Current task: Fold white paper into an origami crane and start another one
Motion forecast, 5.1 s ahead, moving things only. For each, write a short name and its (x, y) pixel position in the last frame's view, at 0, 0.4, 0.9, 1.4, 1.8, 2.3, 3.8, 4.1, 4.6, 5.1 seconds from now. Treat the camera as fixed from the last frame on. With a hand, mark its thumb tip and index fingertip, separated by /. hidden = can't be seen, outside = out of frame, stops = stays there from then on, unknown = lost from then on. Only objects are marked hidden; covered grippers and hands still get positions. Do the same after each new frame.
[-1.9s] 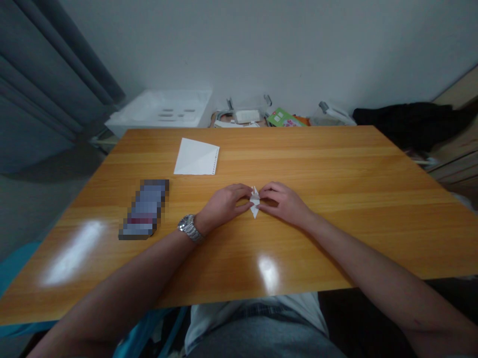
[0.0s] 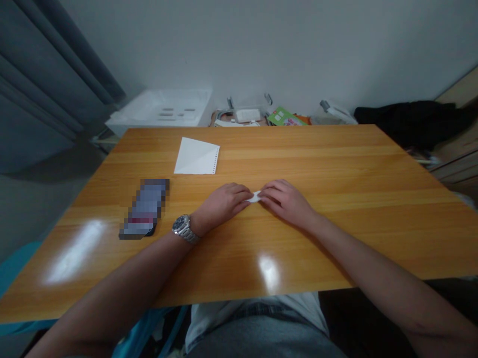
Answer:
left hand: (250, 204)/(254, 199) (250, 203)/(255, 195) (253, 199)/(255, 198) (255, 195)/(256, 193) (256, 195)/(255, 194) (256, 193)/(254, 196) (257, 195)/(253, 195) (256, 196)/(254, 196) (259, 198)/(256, 196) (254, 192)/(252, 192)

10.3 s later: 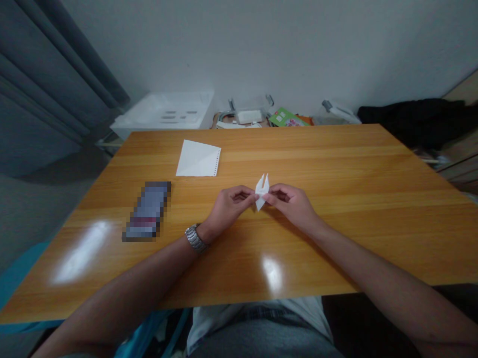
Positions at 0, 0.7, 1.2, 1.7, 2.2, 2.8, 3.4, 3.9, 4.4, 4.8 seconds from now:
white origami paper crane: (261, 192) (259, 199) (261, 200) (263, 202) (262, 202) (263, 205) (261, 203) stops

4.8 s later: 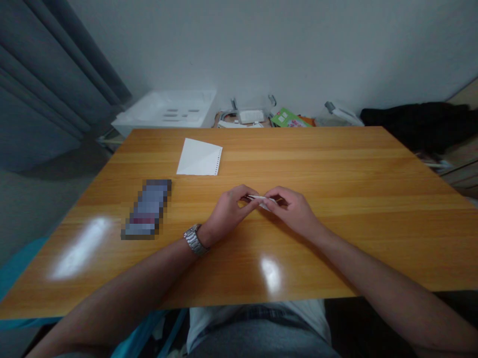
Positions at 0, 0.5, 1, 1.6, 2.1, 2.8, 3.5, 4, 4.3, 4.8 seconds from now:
white origami paper crane: (262, 202) (263, 202) (264, 200) (267, 207) (268, 198) (269, 208) stops
left hand: (262, 201)/(258, 201) (260, 198)/(259, 201) (259, 197)/(258, 194) (259, 199)/(259, 197) (258, 196)/(255, 189) (263, 200)/(259, 199) (259, 199)/(255, 194) stops

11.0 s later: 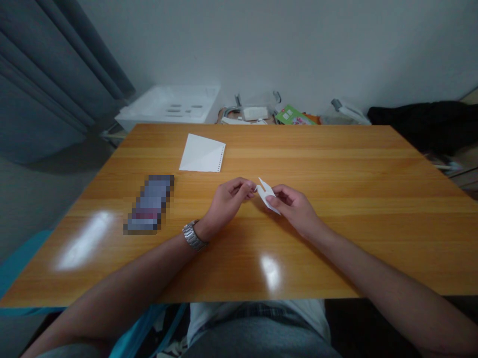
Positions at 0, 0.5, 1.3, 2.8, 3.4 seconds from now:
white origami paper crane: (267, 197) (268, 200) (273, 209) stops
left hand: (255, 184)/(256, 190) (259, 191)/(256, 193) (264, 200)/(261, 201) stops

